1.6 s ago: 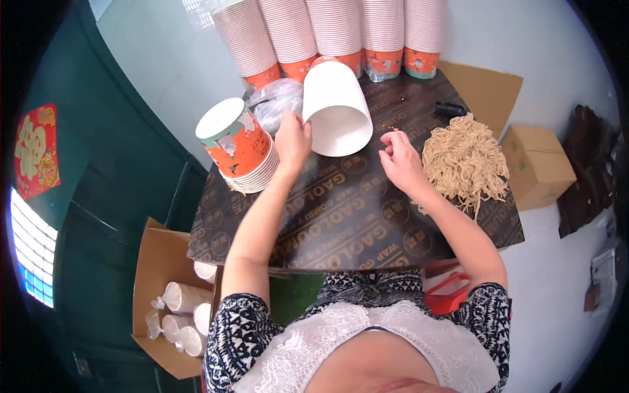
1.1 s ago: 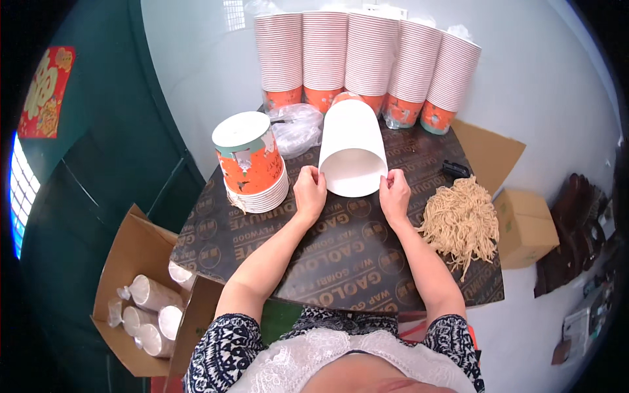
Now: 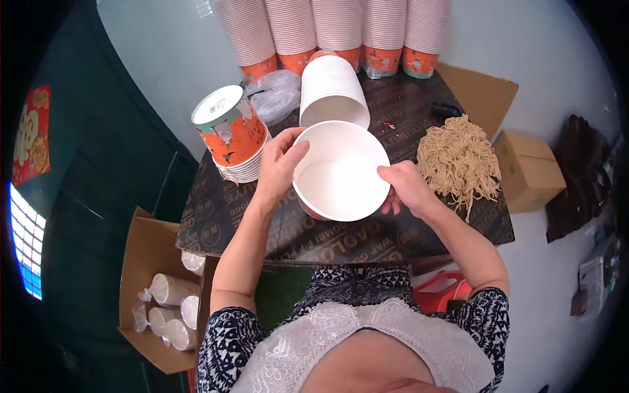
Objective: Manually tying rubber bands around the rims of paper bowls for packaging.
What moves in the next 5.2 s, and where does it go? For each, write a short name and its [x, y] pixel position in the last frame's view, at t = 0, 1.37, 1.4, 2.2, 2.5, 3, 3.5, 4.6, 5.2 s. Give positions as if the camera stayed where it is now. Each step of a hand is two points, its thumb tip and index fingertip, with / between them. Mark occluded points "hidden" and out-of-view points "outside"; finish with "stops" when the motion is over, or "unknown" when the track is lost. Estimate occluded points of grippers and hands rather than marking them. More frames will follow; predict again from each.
orange paper bucket with white interior: [340, 172] [335, 187] [335, 187] [339, 175] [329, 176] [332, 176] [332, 176] [328, 177] [335, 174]
piece of tan twine: hidden hidden hidden [397, 225] [391, 228] [386, 221] [381, 218] [383, 214] [395, 227]
left hand: [305, 142]/[311, 134] [265, 219]/[271, 211] [265, 220]/[270, 212] [325, 215]/[327, 198] [335, 219]/[337, 207] unknown
right hand: [379, 168]/[376, 193] [406, 176]/[406, 175] [406, 176]/[406, 175] [372, 241]/[372, 226] [375, 226]/[382, 204] [371, 214]/[378, 195] [366, 209]/[374, 192] [363, 208]/[371, 190] [378, 225]/[386, 205]

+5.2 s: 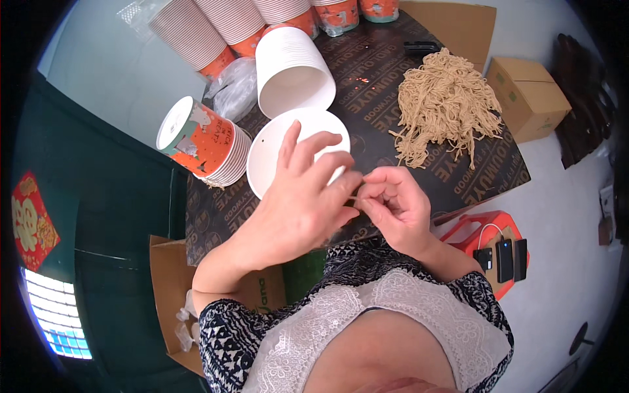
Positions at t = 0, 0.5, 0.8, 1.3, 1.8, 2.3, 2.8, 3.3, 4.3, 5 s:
orange paper bucket with white interior: [297, 155] [297, 155] [297, 155] [297, 155] [297, 155] [297, 159] [295, 161] [285, 175] [287, 176] [292, 175]
piece of tan twine: [381, 199] [397, 186] [391, 189] [393, 176] [391, 174] [389, 172] [388, 176] [378, 182] [373, 166] [374, 164]
left hand: [344, 210]/[354, 183] [340, 219]/[345, 214] [331, 215]/[335, 214] [311, 187]/[309, 179] [312, 185]/[317, 169] [329, 180]/[332, 178] [329, 184]/[325, 191] [334, 177]/[333, 183] [329, 174]/[329, 170] [328, 168]/[332, 148]
right hand: [363, 200]/[365, 175] [354, 214]/[359, 210] [349, 213]/[353, 211] [355, 187]/[362, 193] [350, 184]/[355, 189] [344, 183]/[347, 182] [348, 194]/[348, 192] [354, 186]/[355, 181] [347, 179]/[341, 163] [348, 176]/[342, 166]

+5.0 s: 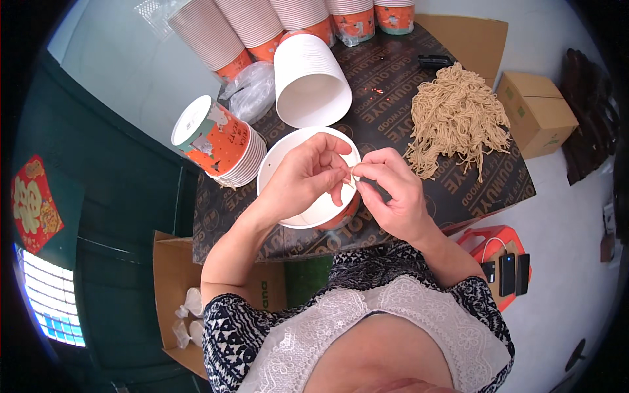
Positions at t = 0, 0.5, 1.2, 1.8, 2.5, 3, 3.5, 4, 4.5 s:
orange paper bucket with white interior: [309, 178] [310, 177] [314, 176] [317, 176] [315, 177] [324, 157] stops
piece of tan twine: [388, 172] [395, 164] [396, 155] [400, 161] [399, 160] [398, 159] [395, 161] [394, 167] [395, 173]
left hand: [343, 173]/[348, 154] [347, 181]/[351, 164] [355, 181]/[352, 180] [358, 184]/[353, 181] [352, 187]/[350, 184] [341, 183]/[341, 173] [341, 181]/[338, 177] [337, 173]/[336, 175] [336, 177]/[334, 171]
right hand: [362, 182]/[358, 172] [360, 176]/[364, 174] [361, 178]/[352, 167] [368, 182]/[369, 177] [368, 178]/[363, 168] [364, 175]/[354, 159] [357, 182]/[355, 177] [357, 194]/[359, 191] [360, 191]/[365, 186]

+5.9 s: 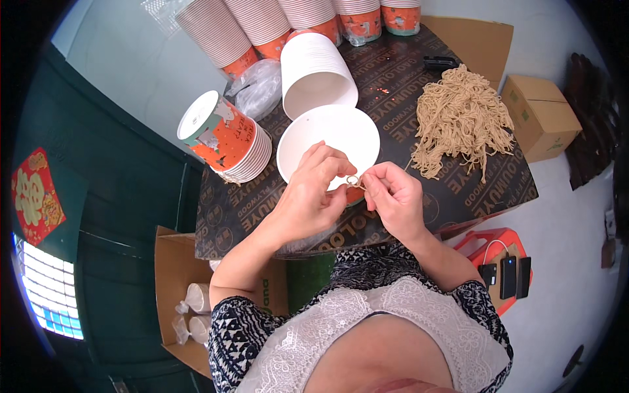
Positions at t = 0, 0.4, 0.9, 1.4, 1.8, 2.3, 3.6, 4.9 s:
piece of tan twine: [403, 172] [401, 173] [400, 173] [399, 179] [398, 194] [396, 189] [397, 163] [390, 142]
left hand: [340, 188]/[347, 176] [343, 183]/[342, 174] [350, 186]/[348, 176] [345, 182]/[345, 179] [331, 179]/[329, 176] [264, 165]/[294, 147] [282, 202]/[298, 170] [386, 214]/[381, 225]
right hand: [365, 177]/[360, 181] [360, 178]/[358, 182] [358, 179]/[354, 183] [360, 182]/[352, 181] [369, 198]/[369, 187] [382, 190]/[381, 183] [426, 178]/[414, 183] [409, 169]/[409, 152]

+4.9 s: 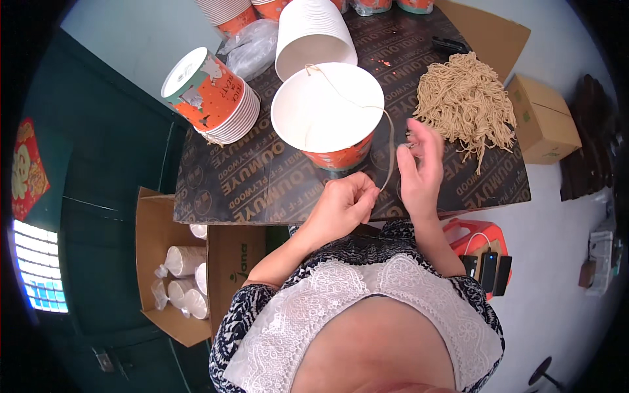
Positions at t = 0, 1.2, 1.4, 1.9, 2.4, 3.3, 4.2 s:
piece of tan twine: [387, 116] [381, 119] [381, 119] [372, 137] [359, 137] [357, 130] [351, 125]
left hand: [373, 191]/[368, 202] [326, 173]/[324, 164] [329, 182]/[324, 161] [368, 193]/[351, 188] [366, 178]/[357, 175] [309, 154]/[307, 151] [349, 153]/[358, 144]
right hand: [404, 148]/[407, 129] [379, 172]/[389, 183] [377, 179]/[387, 184] [372, 195]/[379, 194] [370, 183]/[377, 180] [379, 174]/[383, 177] [369, 168]/[375, 170]

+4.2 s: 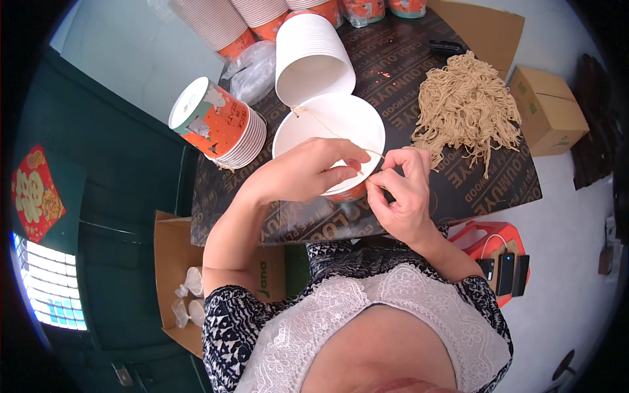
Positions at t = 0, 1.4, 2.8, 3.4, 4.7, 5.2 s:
piece of tan twine: [353, 143] [357, 139] [349, 133] [347, 135] [333, 141] [330, 133]
left hand: [352, 171]/[361, 161] [363, 155]/[363, 166] [376, 168]/[372, 166] [377, 170]/[372, 164] [371, 172]/[366, 168] [362, 159]/[358, 158]
right hand: [374, 184]/[379, 186] [376, 183]/[381, 179] [384, 162]/[389, 159] [392, 166]/[394, 162] [389, 175]/[393, 173] [386, 178]/[390, 176]

